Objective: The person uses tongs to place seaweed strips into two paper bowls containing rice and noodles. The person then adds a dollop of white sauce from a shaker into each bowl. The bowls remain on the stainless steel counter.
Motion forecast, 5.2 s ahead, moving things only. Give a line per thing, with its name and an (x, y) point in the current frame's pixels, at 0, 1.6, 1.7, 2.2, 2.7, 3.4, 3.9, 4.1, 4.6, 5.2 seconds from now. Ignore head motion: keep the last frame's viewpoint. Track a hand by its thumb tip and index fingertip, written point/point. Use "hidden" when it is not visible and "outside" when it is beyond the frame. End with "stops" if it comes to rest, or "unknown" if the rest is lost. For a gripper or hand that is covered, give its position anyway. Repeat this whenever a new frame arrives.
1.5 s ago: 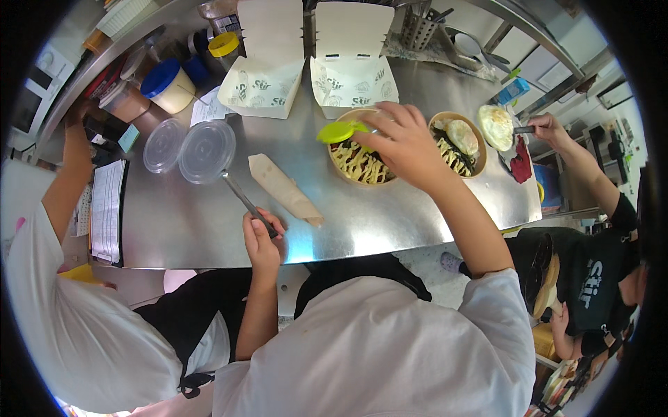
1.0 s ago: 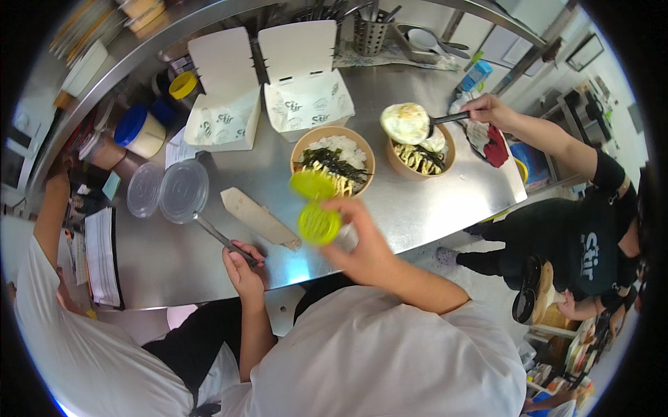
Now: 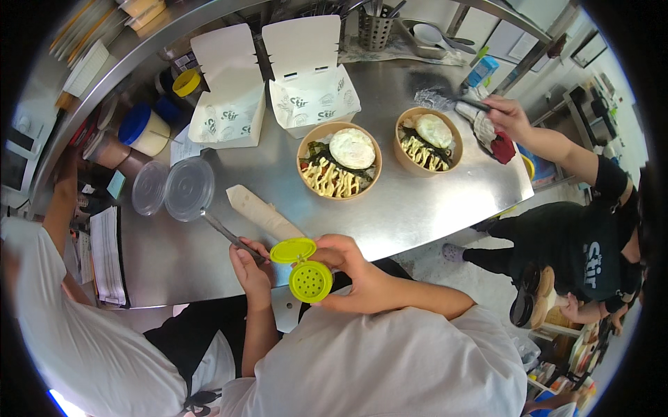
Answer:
metal tongs: (233, 238) (229, 238) (229, 237) (229, 237) (228, 238) (228, 238) (227, 238) (228, 238) (214, 234) (232, 241)
green-lidded shaker of pale seasoning: (314, 280) (446, 136) (459, 136) (451, 138) (463, 141) (452, 130) (339, 155) (338, 151) (417, 164) (291, 242)
left hand: (237, 248)/(248, 239) (234, 248)/(245, 240) (235, 248)/(245, 240) (234, 248)/(245, 240) (233, 248)/(245, 241) (233, 249)/(244, 241) (234, 250)/(245, 241) (235, 250)/(245, 242) (323, 217)/(326, 194) (255, 235)/(258, 221)
right hand: (318, 303)/(313, 241) (455, 144)/(443, 126) (462, 148)/(452, 130) (457, 148)/(446, 132) (464, 154)/(453, 137) (454, 142)/(446, 118) (358, 160)/(332, 148) (355, 153)/(331, 144) (402, 195)/(419, 136) (305, 265)/(291, 249)

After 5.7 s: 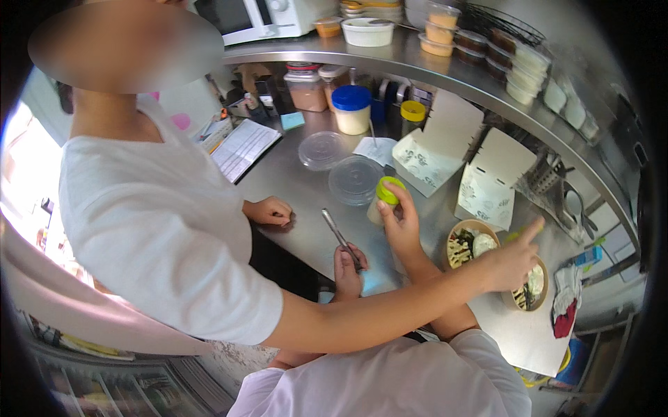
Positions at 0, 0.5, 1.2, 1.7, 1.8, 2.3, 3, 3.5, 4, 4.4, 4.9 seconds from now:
metal tongs: (341, 240) (325, 235) (331, 231) (335, 227) (351, 259) (340, 235) (420, 259) (394, 267) stops
green-lidded shaker of pale seasoning: (385, 200) (326, 197) stops
yellow-lidded herb shaker jar: (411, 119) (411, 119) (412, 118) (404, 116) (398, 112) (419, 176) (515, 276) (522, 239) (512, 237) (516, 235) (535, 231)
left hand: (343, 252)/(354, 249) (338, 253)/(349, 248) (343, 252)/(355, 246) (347, 255)/(361, 247) (343, 252)/(356, 248) (339, 241)/(352, 238) (410, 266)/(423, 274) (389, 280)/(394, 285) stops
right hand: (375, 207)/(384, 183) (320, 201)/(322, 174) (397, 128)/(406, 106) (391, 122)/(407, 104) (386, 117)/(404, 100) (398, 186)/(433, 163) (495, 284)/(538, 257) (521, 253)/(522, 229) (520, 245)/(515, 226) (520, 247)/(513, 227) (530, 247)/(545, 220)

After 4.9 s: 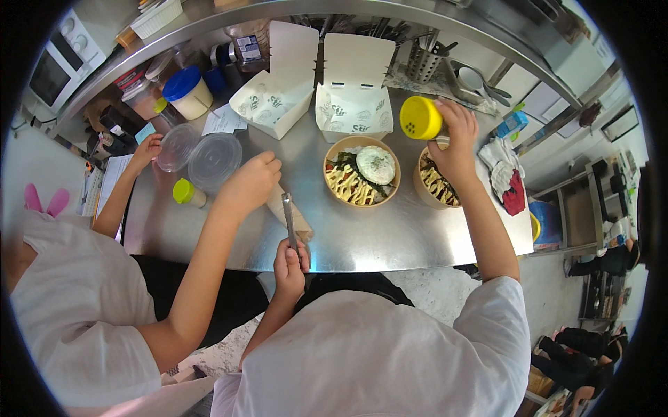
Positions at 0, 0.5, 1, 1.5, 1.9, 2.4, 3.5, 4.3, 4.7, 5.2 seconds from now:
metal tongs: (290, 227) (286, 231) (290, 241) (296, 245) (303, 249) (369, 248) (333, 205) (204, 249) (225, 273) (245, 260)
green-lidded shaker of pale seasoning: (189, 193) (189, 193) (189, 193) (189, 193) (189, 193) (189, 193) (189, 193) (189, 193) (189, 193) (197, 163)
yellow-lidded herb shaker jar: (429, 120) (500, 153) (491, 148) (484, 150) (497, 157) (497, 169) stops
paper bowl of rice, seaweed and fried egg: (438, 179) (438, 179) (438, 179) (438, 179) (438, 179) (438, 179) (385, 199) (233, 218) (206, 198) (206, 198)
left hand: (289, 247)/(302, 245) (286, 252)/(297, 246) (291, 260)/(297, 253) (297, 263)/(300, 254) (304, 269)/(306, 257) (374, 273)/(364, 261) (326, 208)/(344, 226) (197, 252)/(218, 255) (225, 276)/(239, 264) (248, 259)/(262, 255)
right hand: (432, 139)/(435, 105) (501, 166)/(508, 138) (494, 163)/(487, 140) (492, 162)/(486, 137) (494, 173)/(508, 148) (485, 190)/(512, 175) (420, 197)/(411, 179) (260, 203)/(253, 189) (206, 188)/(179, 173) (204, 169)/(176, 153)

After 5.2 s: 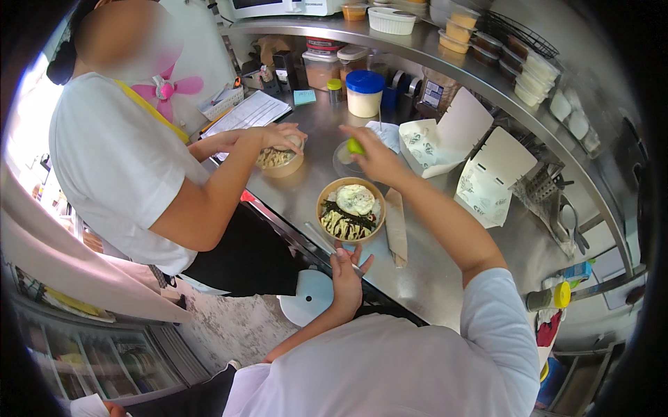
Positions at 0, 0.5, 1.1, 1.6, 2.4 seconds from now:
metal tongs: (334, 248) (317, 224) (335, 243) (328, 242) (350, 281)
green-lidded shaker of pale seasoning: (353, 151) (428, 177) (336, 97) (335, 107) (335, 107)
cutlery wrapped in brown napkin: (396, 227) (396, 227) (396, 227) (396, 227) (383, 186)
left hand: (338, 249)/(349, 253) (325, 229)/(318, 216) (340, 250)/(341, 241) (336, 252)/(339, 246) (361, 295)/(365, 294)
right hand: (353, 159)/(343, 131) (426, 183)/(430, 149) (332, 104)/(332, 89) (369, 142)/(369, 124) (359, 207)/(371, 188)

